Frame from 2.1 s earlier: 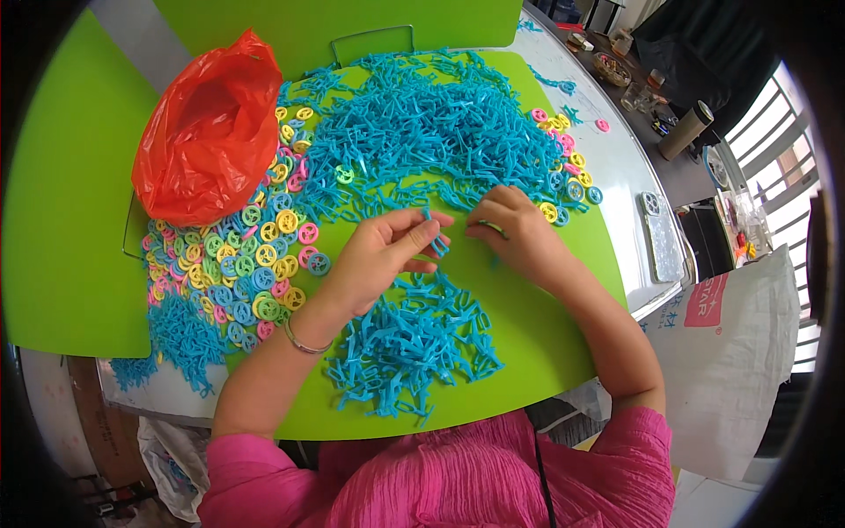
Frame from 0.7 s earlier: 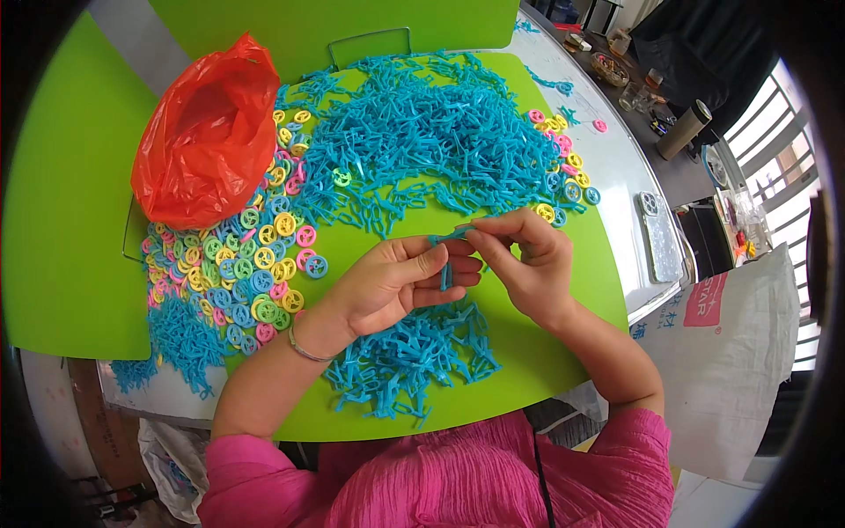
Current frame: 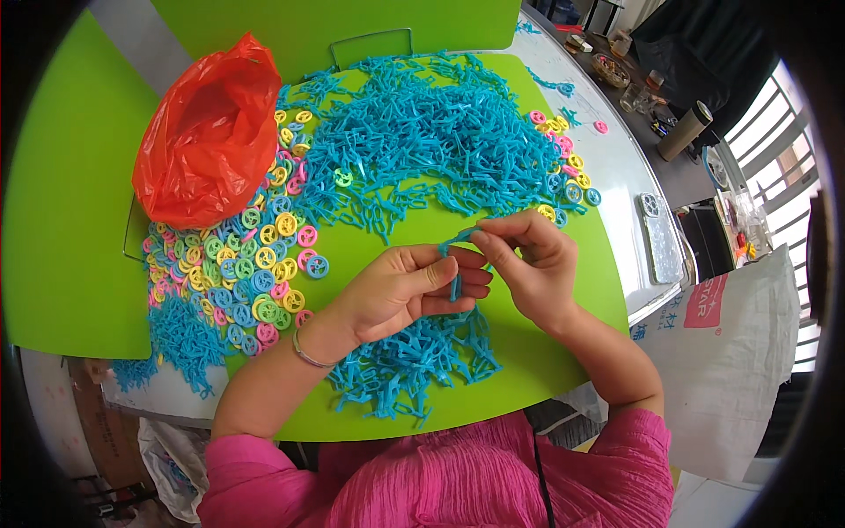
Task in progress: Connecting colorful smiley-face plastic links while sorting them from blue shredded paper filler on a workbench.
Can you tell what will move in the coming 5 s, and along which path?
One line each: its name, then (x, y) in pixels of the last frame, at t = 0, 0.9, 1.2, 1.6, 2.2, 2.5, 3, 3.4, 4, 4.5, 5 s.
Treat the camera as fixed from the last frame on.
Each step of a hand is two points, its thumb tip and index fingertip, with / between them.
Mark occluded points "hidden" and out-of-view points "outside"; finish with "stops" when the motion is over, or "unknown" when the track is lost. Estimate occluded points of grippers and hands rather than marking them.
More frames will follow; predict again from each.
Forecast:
blue plastic forked piece: (452, 275) (441, 267) (441, 291) hidden hidden hidden hidden hidden hidden hidden hidden
small blue plastic link: (462, 236) (453, 252) (447, 290) hidden hidden hidden hidden hidden hidden hidden hidden
blue plastic forked piece: hidden hidden hidden hidden (436, 232) (451, 240) (452, 243) (462, 245) (409, 224) (418, 233) (423, 228)
small blue plastic link: hidden hidden hidden hidden (478, 212) (467, 217) (468, 222) (469, 242) (424, 200) (426, 211) (429, 205)
left hand: (448, 260)/(476, 259) (451, 264)/(466, 263) (435, 307)/(446, 293) (441, 247)/(448, 222) (433, 210)/(445, 213) (440, 228)/(457, 223) (449, 235)/(463, 228) (460, 254)/(462, 246) (411, 226)/(430, 192) (420, 226)/(427, 202) (413, 216)/(424, 201)
right hand: (481, 241)/(484, 230) (471, 259)/(469, 248) (504, 252)/(495, 236) (509, 226)/(508, 217) (493, 223)/(492, 212) (487, 226)/(488, 216) (491, 229)/(492, 220) (486, 242)/(481, 239) (519, 216)/(515, 207) (507, 211)/(509, 211) (523, 202)/(510, 201)

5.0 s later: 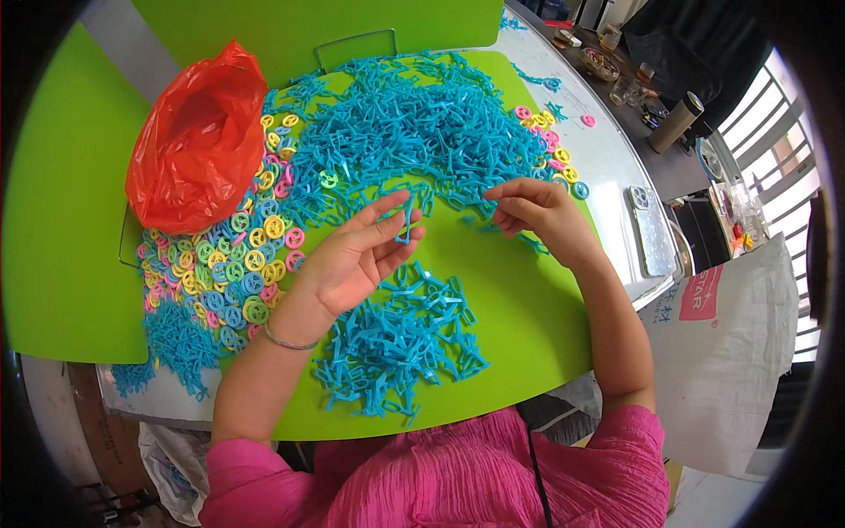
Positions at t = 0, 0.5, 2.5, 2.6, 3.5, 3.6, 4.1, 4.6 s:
blue plastic forked piece: (405, 227) (399, 221) (428, 227) (429, 228) (435, 237) (434, 232) (406, 218) (401, 227)
left hand: (394, 215)/(406, 200) (386, 209)/(395, 208) (424, 236)/(427, 226) (425, 237)/(428, 227) (429, 246)/(431, 240) (432, 243)/(433, 230) (416, 240)/(419, 222) (402, 211)/(410, 201)
right hand: (507, 197)/(493, 197) (474, 233)/(468, 219) (455, 234)/(445, 233) (455, 236)/(445, 236) (451, 249)/(446, 248) (452, 247)/(448, 246) (527, 184)/(523, 173) (510, 224)/(509, 212)

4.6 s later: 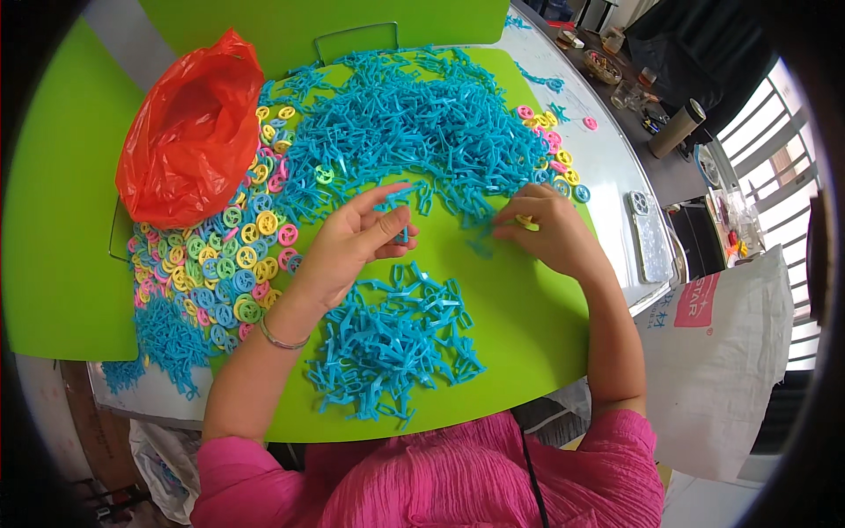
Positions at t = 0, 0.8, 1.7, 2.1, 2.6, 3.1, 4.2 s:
blue plastic forked piece: (400, 226) (381, 214) (352, 217) (333, 248) (324, 244) (303, 231) (282, 220)
small blue plastic link: (395, 198) (392, 204) (346, 214) (329, 244) (319, 240) (296, 230) hidden
left hand: (403, 209)/(410, 200) (398, 210)/(409, 207) (382, 221)/(381, 209) (360, 250)/(358, 239) (351, 243)/(352, 235) (324, 229)/(327, 217) (294, 220)/(294, 208)
right hand: (511, 226)/(511, 214) (514, 222)/(510, 205) (475, 225)/(456, 210) (439, 211)/(427, 198) (413, 215)/(403, 193) (395, 198)/(401, 184) (450, 204)/(448, 190)

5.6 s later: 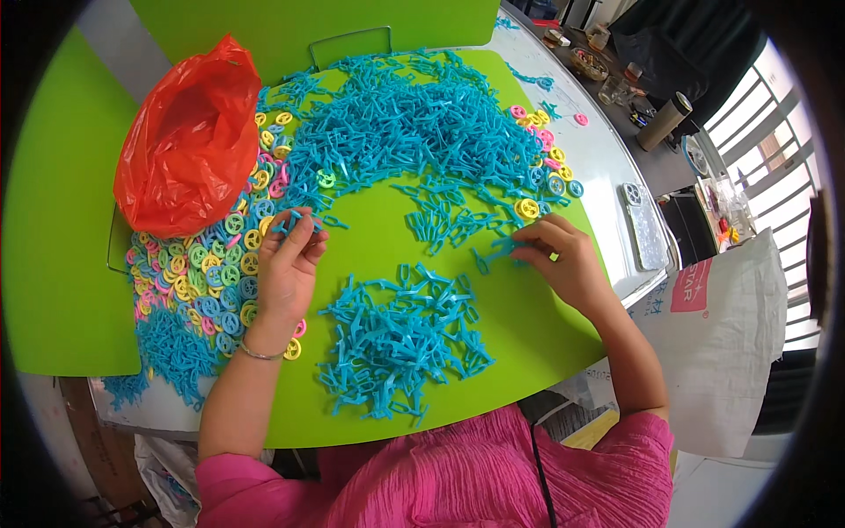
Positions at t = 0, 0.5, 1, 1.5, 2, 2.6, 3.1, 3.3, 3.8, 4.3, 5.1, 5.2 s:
blue plastic forked piece: hidden (292, 226) (310, 237) (312, 238) (318, 244) (326, 239) (339, 238) (341, 237) (387, 242) (391, 252) (385, 256) (383, 258)
small blue plastic link: hidden hidden (301, 236) (303, 237) (310, 241) (319, 235) (333, 231) (336, 229) (398, 238) hidden hidden hidden
small blue plastic clip: hidden hidden hidden hidden hidden hidden hidden hidden hidden (390, 227) (381, 236) (379, 241)
right hand: (521, 259)/(519, 243) (496, 245)/(493, 213) (441, 231)/(437, 191) (459, 200)/(437, 194) (476, 191)/(446, 182) (467, 175)/(461, 168) (460, 184)/(457, 177) (466, 171)/(465, 164) (451, 174)/(452, 168) (396, 232)/(390, 230) (387, 237)/(388, 238) (385, 238)/(385, 237)

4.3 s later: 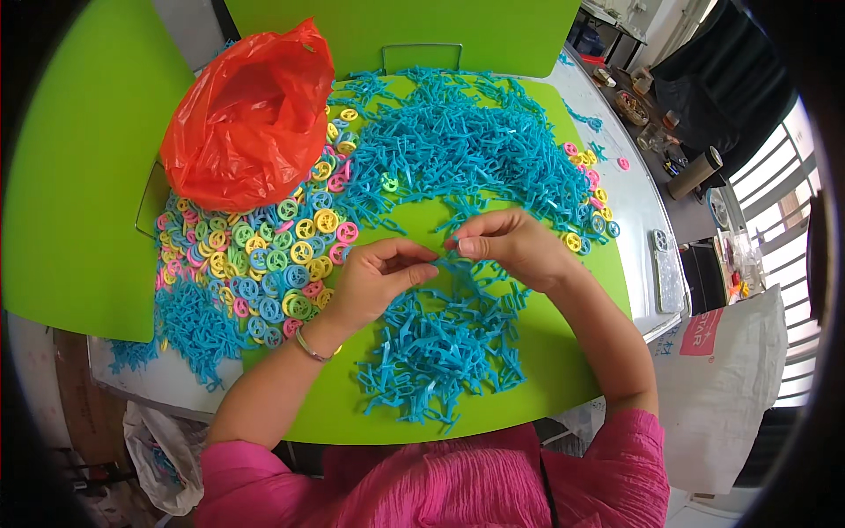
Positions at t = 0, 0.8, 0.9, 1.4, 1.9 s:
blue plastic forked piece: (448, 264) (443, 267) (442, 269) (443, 278) (396, 274)
small blue plastic link: hidden hidden hidden (454, 280) (400, 270)
small blue plastic clip: (454, 240) (445, 247) (442, 252) (446, 257) (383, 267)
left hand: (430, 272)/(433, 258) (429, 260)/(431, 255) (427, 258)/(428, 258) (434, 265)/(430, 276) (369, 281)/(366, 278)
right hand: (460, 246)/(453, 243) (451, 249)/(450, 250) (449, 250)/(448, 249) (452, 250)/(455, 252) (486, 232)/(472, 224)

